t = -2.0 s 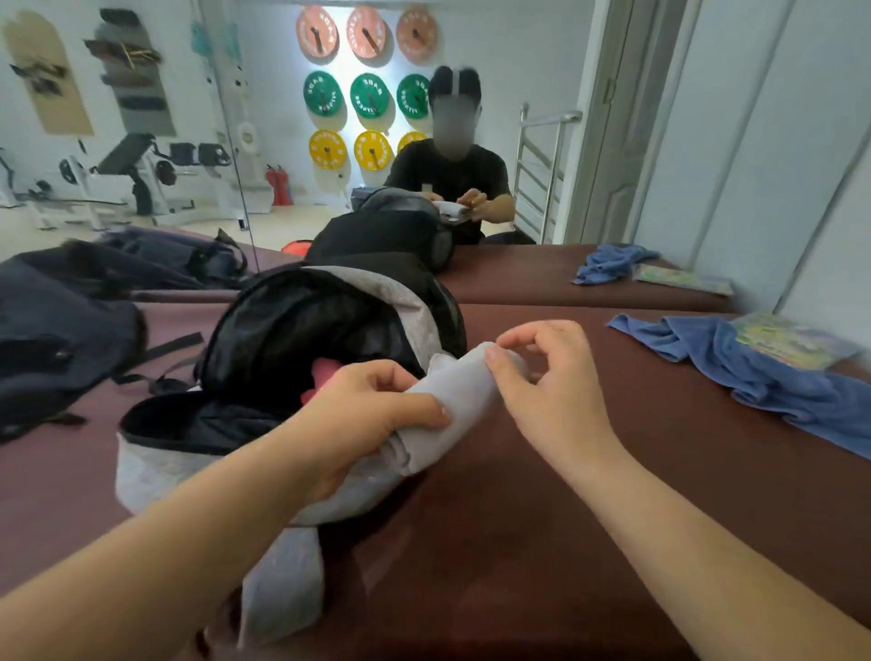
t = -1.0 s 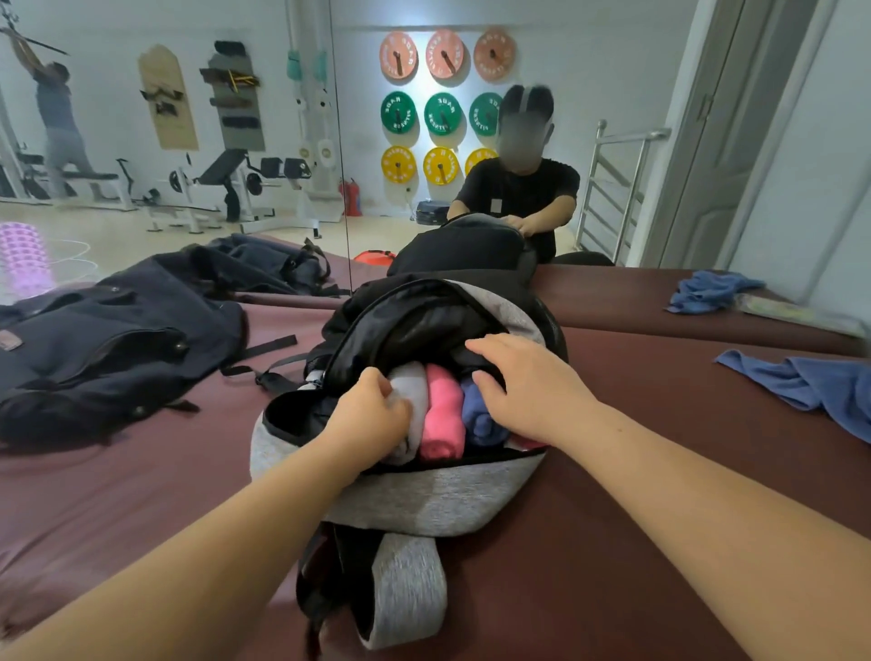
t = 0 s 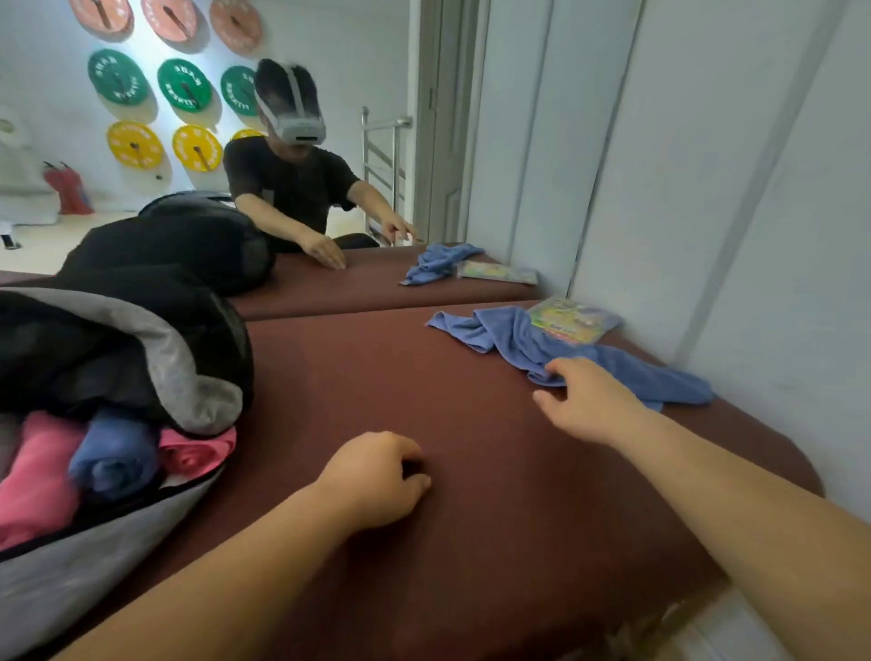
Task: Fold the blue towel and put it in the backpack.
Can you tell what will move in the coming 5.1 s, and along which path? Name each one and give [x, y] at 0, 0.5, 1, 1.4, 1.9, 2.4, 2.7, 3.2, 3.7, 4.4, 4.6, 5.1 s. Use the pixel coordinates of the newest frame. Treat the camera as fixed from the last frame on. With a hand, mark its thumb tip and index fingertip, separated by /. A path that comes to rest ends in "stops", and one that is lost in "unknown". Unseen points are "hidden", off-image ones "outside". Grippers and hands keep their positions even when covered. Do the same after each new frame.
blue towel: [558, 354] [529, 364] [403, 430] [350, 568] [352, 607] [391, 580] [394, 551] [382, 518] [363, 503] [407, 510] [411, 519] [383, 548]
left hand: [429, 476]/[424, 452] [431, 473]/[424, 452] [333, 444]/[356, 438] [314, 492]/[293, 522] [337, 459]/[312, 485] [417, 445]/[409, 451] [402, 395]/[400, 400] [306, 382]/[309, 387] [324, 405]/[322, 378] [370, 449]/[342, 409] [360, 435]/[351, 410] outside
right hand: [533, 394]/[547, 393] [511, 388]/[527, 401] [438, 394]/[426, 427] [440, 430]/[462, 474] [385, 587]/[423, 603] [471, 434]/[480, 420] [448, 414]/[422, 430] [501, 369]/[504, 354] [437, 400]/[434, 388] [462, 409]/[458, 381] [439, 400]/[440, 387] outside/[495, 652]

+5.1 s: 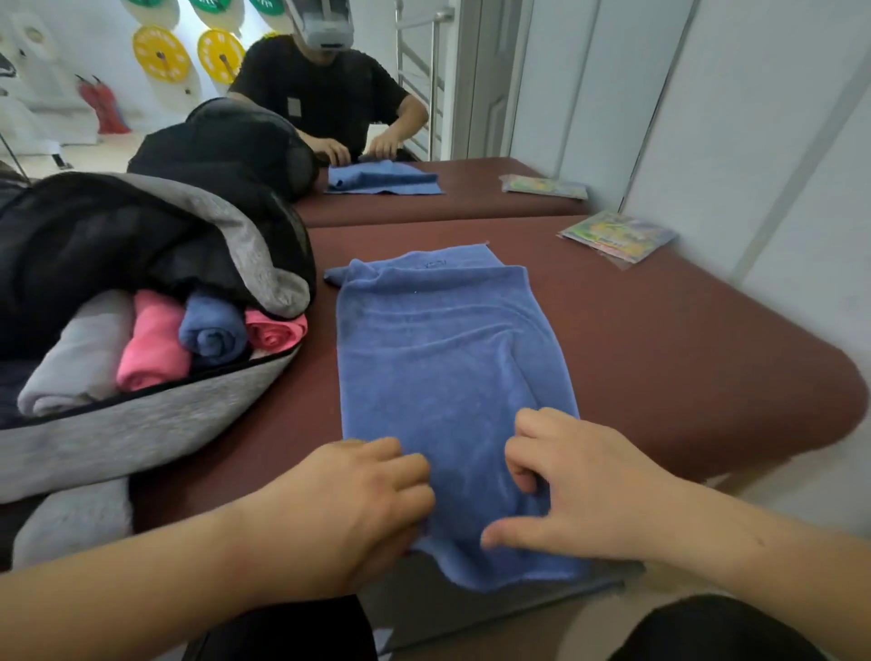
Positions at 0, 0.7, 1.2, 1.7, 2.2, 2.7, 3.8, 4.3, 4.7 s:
blue towel: [449, 395] [472, 345] [504, 464] [456, 437] [482, 444] [476, 445] [467, 200] [481, 380] [473, 406]
left hand: [422, 532]/[408, 526] [391, 381]/[375, 372] [399, 474]/[393, 481] [310, 371]/[296, 380] [371, 358]/[343, 375] [362, 370]/[358, 360] [311, 113]/[308, 89] [326, 400]/[333, 396] [347, 350]/[355, 352]
right hand: [484, 546]/[537, 487] [592, 325]/[581, 341] [593, 414]/[612, 432] [468, 313]/[486, 316] [525, 332]/[544, 334] [516, 346]/[530, 345] [630, 121]/[600, 117] [641, 386]/[632, 365] [577, 360]/[567, 364]

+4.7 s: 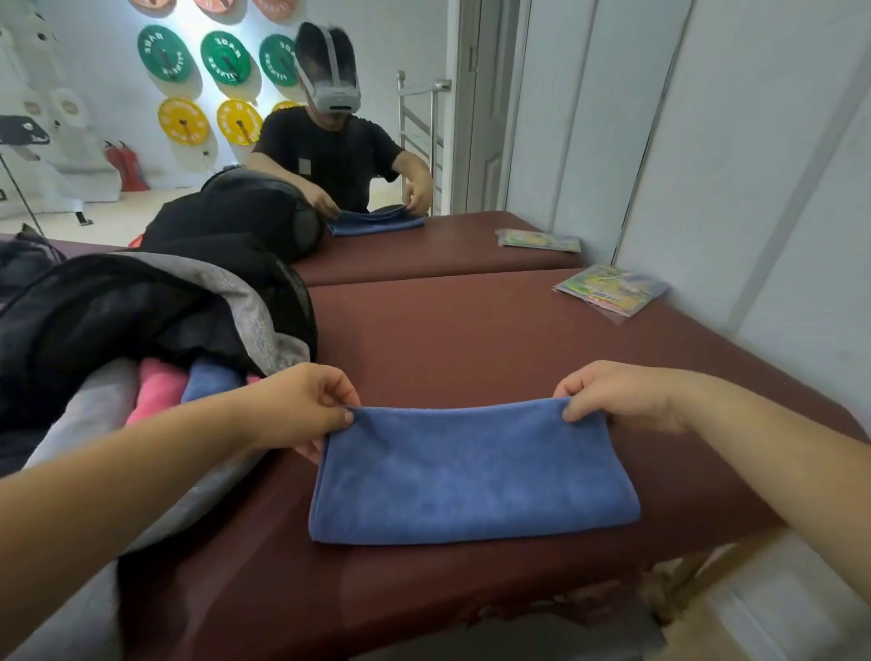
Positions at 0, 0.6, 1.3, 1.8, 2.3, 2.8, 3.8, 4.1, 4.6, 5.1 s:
blue towel: [470, 473] [457, 449] [456, 435] [451, 443] [447, 442] [447, 439] [439, 452] [439, 442] [442, 440] [432, 420]
left hand: [343, 417]/[352, 418] [353, 391]/[361, 385] [430, 457]/[423, 402] [419, 537]/[423, 532] [398, 490]/[400, 481] [411, 497]/[427, 496] [402, 455]/[388, 458] [407, 485]/[412, 459] [417, 485]/[413, 443] [404, 412]/[398, 424]
right hand: [572, 424]/[563, 428] [552, 416]/[565, 423] [532, 472]/[552, 499] [459, 596]/[484, 527] [492, 479]/[501, 504] [471, 508]/[470, 497] [474, 450]/[491, 453] [465, 438]/[485, 440] [480, 402]/[521, 447] [463, 412]/[483, 378]

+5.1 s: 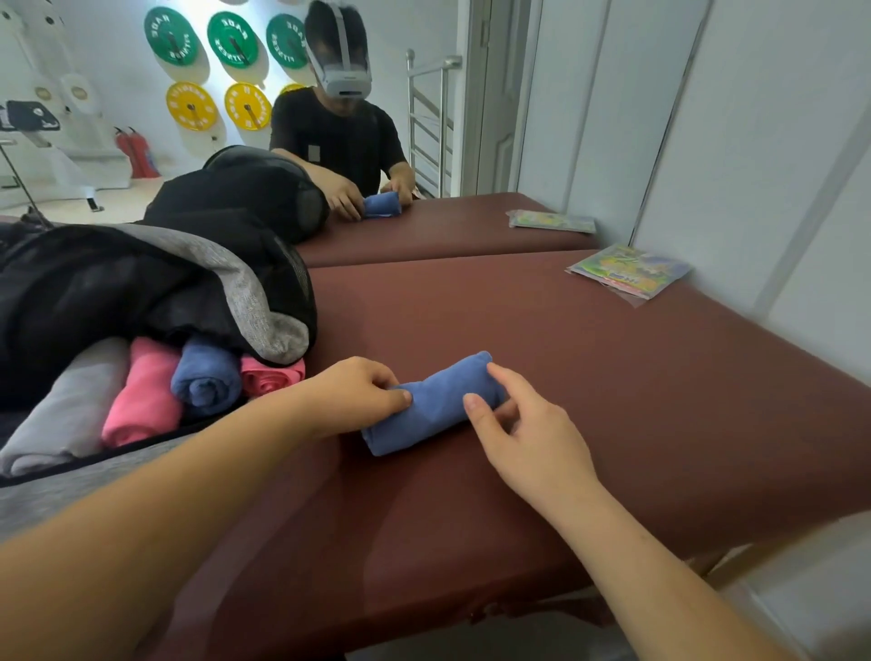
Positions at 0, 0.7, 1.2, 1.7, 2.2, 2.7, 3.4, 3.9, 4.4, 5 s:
gray towel: [68, 409] [68, 409] [68, 409] [68, 409] [68, 409] [68, 409] [68, 409] [261, 382] [245, 353] [282, 339]
blue towel: [435, 403] [251, 362] [11, 447] [72, 390] [247, 387] [237, 389] [227, 335] [214, 352] stops
gray and black backpack: [147, 361] [147, 361] [167, 385] [189, 391] [331, 383] [332, 389] [307, 388] [319, 385] [311, 379] [310, 379]
left hand: [406, 395]/[400, 407] [215, 384]/[159, 391] outside [83, 400]/[28, 378] [204, 367]/[206, 346] [187, 446]/[230, 420] [192, 367]/[219, 344] [289, 439]/[281, 404] [234, 380]/[249, 334] [277, 335]/[275, 338]
right hand: [469, 395]/[491, 360] [221, 318]/[263, 305] [133, 348]/[118, 295] [225, 296]/[199, 282] [363, 291]/[343, 248] [299, 293]/[296, 291] [233, 210]/[240, 218] [260, 299]/[269, 289] [286, 233]/[282, 233] [291, 252]/[282, 249]

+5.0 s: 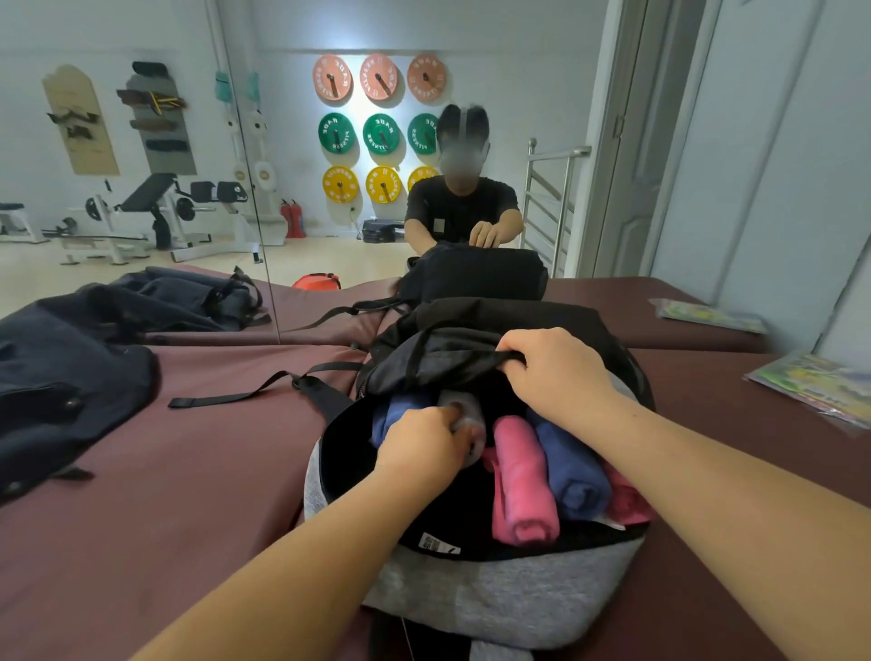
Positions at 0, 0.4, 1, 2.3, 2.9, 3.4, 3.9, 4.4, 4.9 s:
gray and black backpack: [479, 463] [479, 461] [478, 459] [481, 455] [479, 455] [481, 459] [500, 469] [510, 464] [563, 479]
bright pink rolled towel: [523, 480] [529, 465] [516, 437] [532, 414] [532, 414] [532, 414] hidden hidden hidden
coral pink rolled towel: [626, 497] [626, 497] [626, 497] [616, 463] [614, 445] [613, 435] hidden hidden hidden
left hand: [472, 423]/[463, 422] [578, 526]/[543, 466] [514, 448]/[507, 413] [620, 491]/[599, 442] [607, 438]/[600, 431] [559, 449]/[563, 440] [392, 416]/[414, 417] [367, 464]/[376, 464] [410, 478]/[413, 471]
right hand: [505, 352]/[491, 347] [519, 406]/[509, 365] [546, 369]/[542, 372] [601, 363]/[590, 360] [604, 370]/[592, 371] [600, 376]/[598, 369] [571, 356]/[565, 358] [461, 611]/[455, 527] [424, 471]/[405, 458]

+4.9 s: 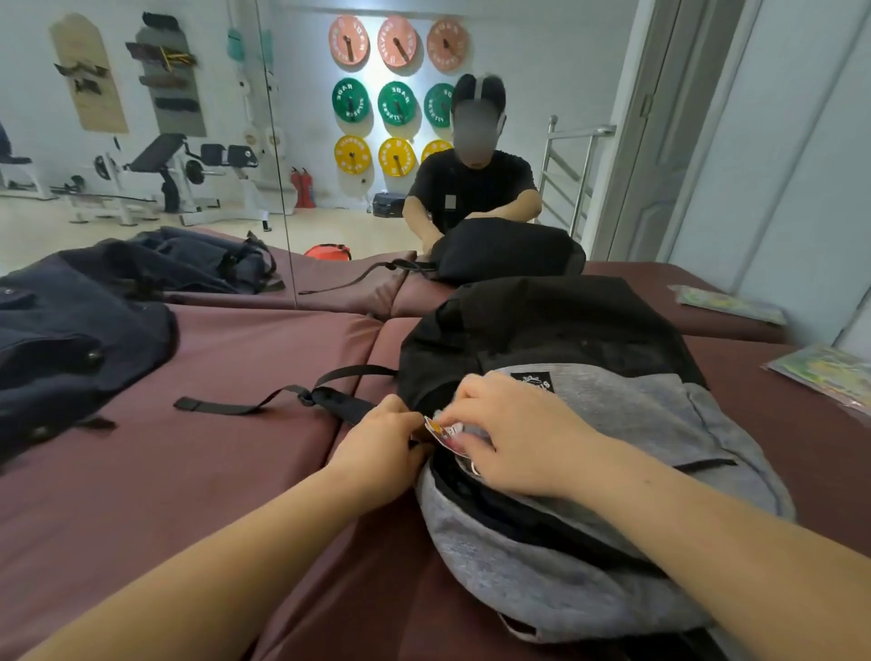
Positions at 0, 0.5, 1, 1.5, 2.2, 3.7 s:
gray and black backpack: [585, 450] [575, 444] [575, 454] [585, 451] [542, 440] [521, 443]
left hand: [430, 442]/[433, 436] [412, 465]/[400, 478] [458, 526]/[442, 553] [448, 527]/[483, 500] [371, 436]/[380, 433] [531, 585]/[506, 437]
right hand: [451, 434]/[430, 421] [423, 406]/[416, 417] [478, 498]/[463, 497] [467, 514]/[492, 548] [632, 516]/[616, 542] [659, 421]/[690, 414]

